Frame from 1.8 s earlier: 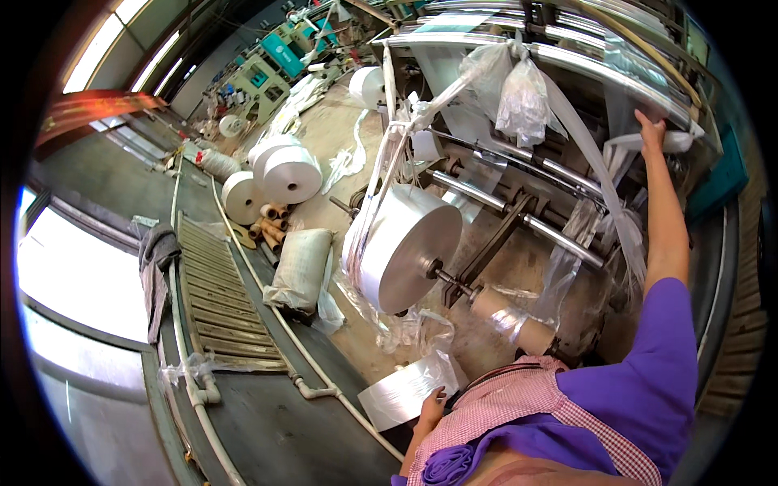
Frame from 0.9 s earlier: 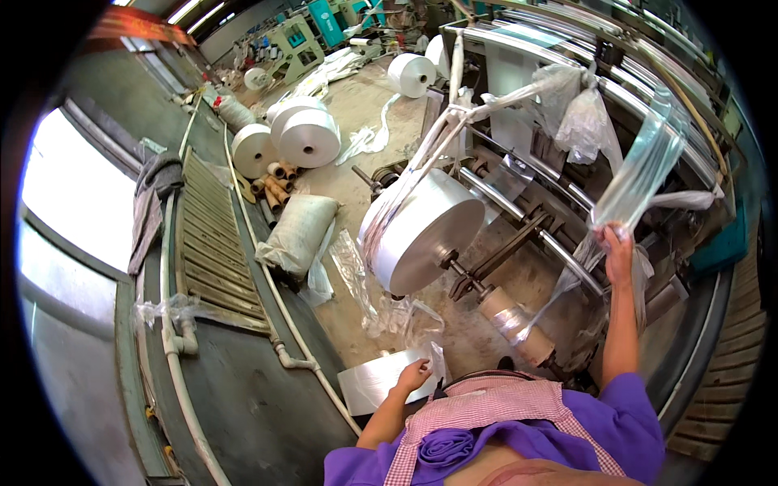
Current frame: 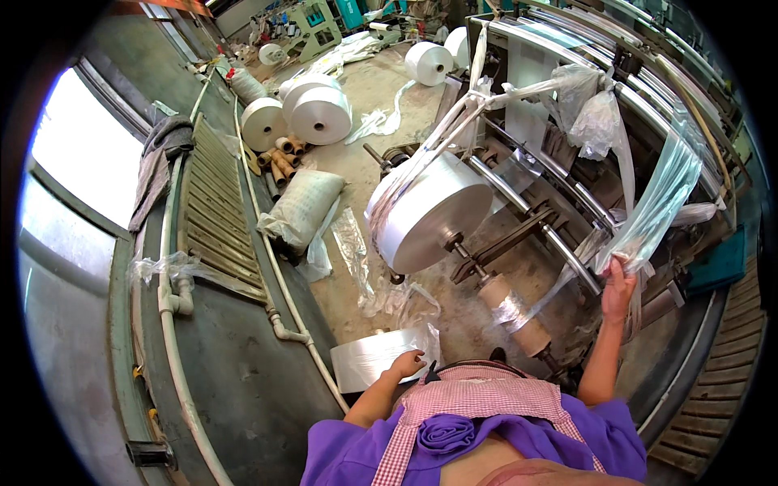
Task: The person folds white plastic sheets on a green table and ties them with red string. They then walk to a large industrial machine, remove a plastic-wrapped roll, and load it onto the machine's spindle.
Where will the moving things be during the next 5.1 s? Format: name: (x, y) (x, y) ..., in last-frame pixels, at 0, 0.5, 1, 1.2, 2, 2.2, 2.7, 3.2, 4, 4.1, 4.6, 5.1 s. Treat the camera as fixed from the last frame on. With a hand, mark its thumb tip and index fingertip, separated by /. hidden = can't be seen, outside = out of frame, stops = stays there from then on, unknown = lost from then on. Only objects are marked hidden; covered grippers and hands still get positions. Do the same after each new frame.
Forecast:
clear plastic film strip: (653, 207) (655, 217) (649, 224) (651, 223) (645, 224) (651, 216) (559, 291) (417, 310) (337, 300) (326, 310) (429, 319) (314, 282)
left hand: (425, 365)/(422, 353) (436, 366)/(435, 355) (492, 336)/(498, 316) (567, 301)/(568, 271) (590, 279)/(591, 268) (591, 291)/(595, 279) (453, 340)/(459, 335) (230, 340)/(222, 330) (239, 308)/(248, 290) (224, 313)/(234, 294) (401, 327)/(403, 315) (291, 283)/(283, 261)
right hand: (616, 261)/(615, 255) (618, 278)/(619, 273) (611, 307)/(610, 301) (613, 303)/(610, 299) (639, 277)/(628, 293) (669, 265)/(662, 280) (603, 281)/(605, 252) (584, 255)/(582, 247) (517, 324)/(518, 321) (526, 317)/(528, 317) (399, 319)/(390, 300) (420, 352)/(417, 343)

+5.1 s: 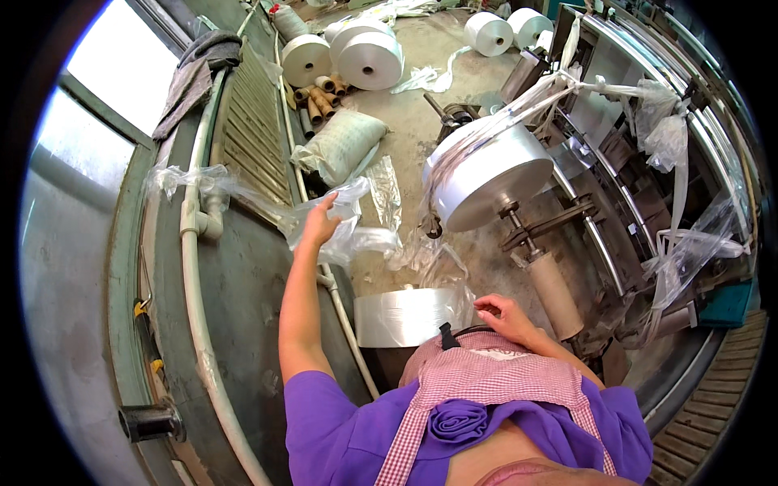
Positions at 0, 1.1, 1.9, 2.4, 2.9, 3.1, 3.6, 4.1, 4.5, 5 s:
clear plastic film strip: (344, 225) (354, 249) stops
metal hex key: hidden hidden (483, 312) (462, 300) (416, 325) (433, 314) (475, 284) (511, 256) (525, 257) (528, 255)
left hand: (342, 218)/(336, 192) (136, 252)/(133, 246) (477, 304)/(483, 297) (452, 272)/(464, 270) (417, 284)/(428, 288) (425, 306)/(429, 315) (424, 319)/(417, 327) (514, 260)/(505, 257) (529, 257)/(526, 254) (530, 257)/(526, 256)
right hand: (482, 315)/(479, 304) (460, 335)/(455, 324) (496, 317)/(492, 320) (479, 319)/(473, 321) (497, 320)/(496, 315) (508, 321)/(511, 311) (547, 311)/(563, 305) (558, 301)/(561, 307) stops

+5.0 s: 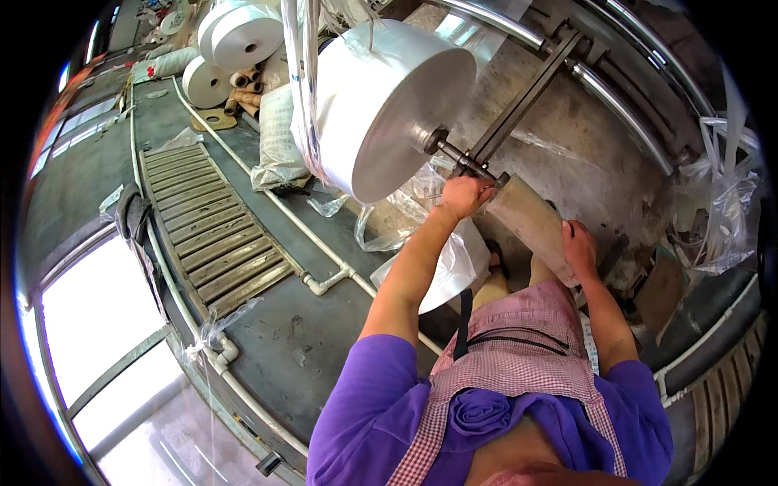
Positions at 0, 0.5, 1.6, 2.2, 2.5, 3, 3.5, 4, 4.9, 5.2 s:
white plastic film roll: (447, 267) (447, 267) (447, 267) (447, 267) (447, 267) (447, 267) (432, 270) (446, 260) (477, 257) (487, 255)
metal hex key: (490, 186) (500, 179) (492, 183) (514, 173) (526, 167) (546, 158) (527, 231) (508, 283) (508, 281) hidden
left hand: (492, 192)/(490, 187) (501, 189)/(499, 184) (491, 187)/(483, 182) (509, 217)/(524, 211) (528, 222)/(533, 220) (431, 277)/(417, 261) (416, 287)/(399, 263) (458, 253)/(442, 231) (447, 262)/(438, 237) (483, 256)/(472, 228)
right hand: (567, 223)/(570, 223) (569, 221)/(570, 224) (569, 221)/(573, 218) (501, 209)/(504, 192) (498, 210)/(503, 201) (524, 183)/(518, 179) (476, 238)/(485, 233) (498, 280)/(502, 279) (506, 274)/(518, 258) (535, 266)/(548, 254)

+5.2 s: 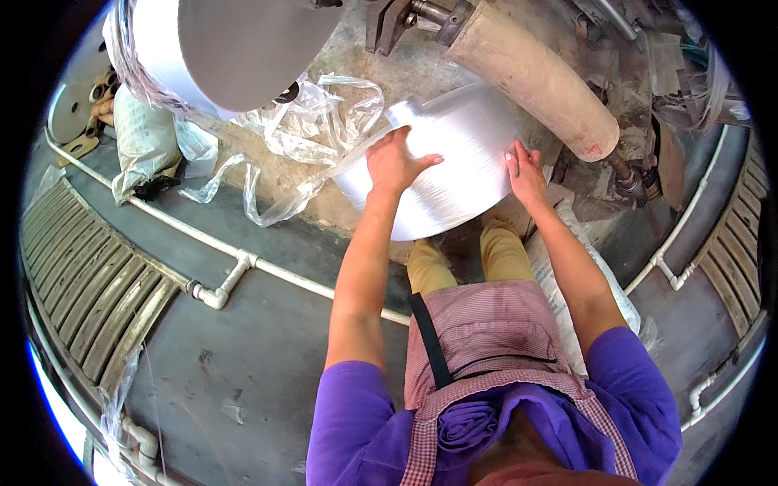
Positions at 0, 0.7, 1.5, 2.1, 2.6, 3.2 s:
white plastic film roll: (435, 164) (456, 162) stops
metal hex key: hidden hidden (506, 260) (441, 77) (464, 39) (459, 38)
metal spindle with brown cardboard core: (537, 79) (537, 79) (537, 79) (537, 79) (529, 91) (525, 93)
left hand: (437, 160)/(405, 129) (412, 180)/(393, 171) (482, 260)/(483, 225) (435, 100)/(444, 80) (439, 42)/(443, 26) (430, 38)/(434, 17)
right hand: (507, 160)/(517, 142) (506, 141)/(515, 119) (491, 247)/(484, 246) (589, 170)/(611, 135) (580, 162)/(589, 118) (573, 163)/(575, 136)

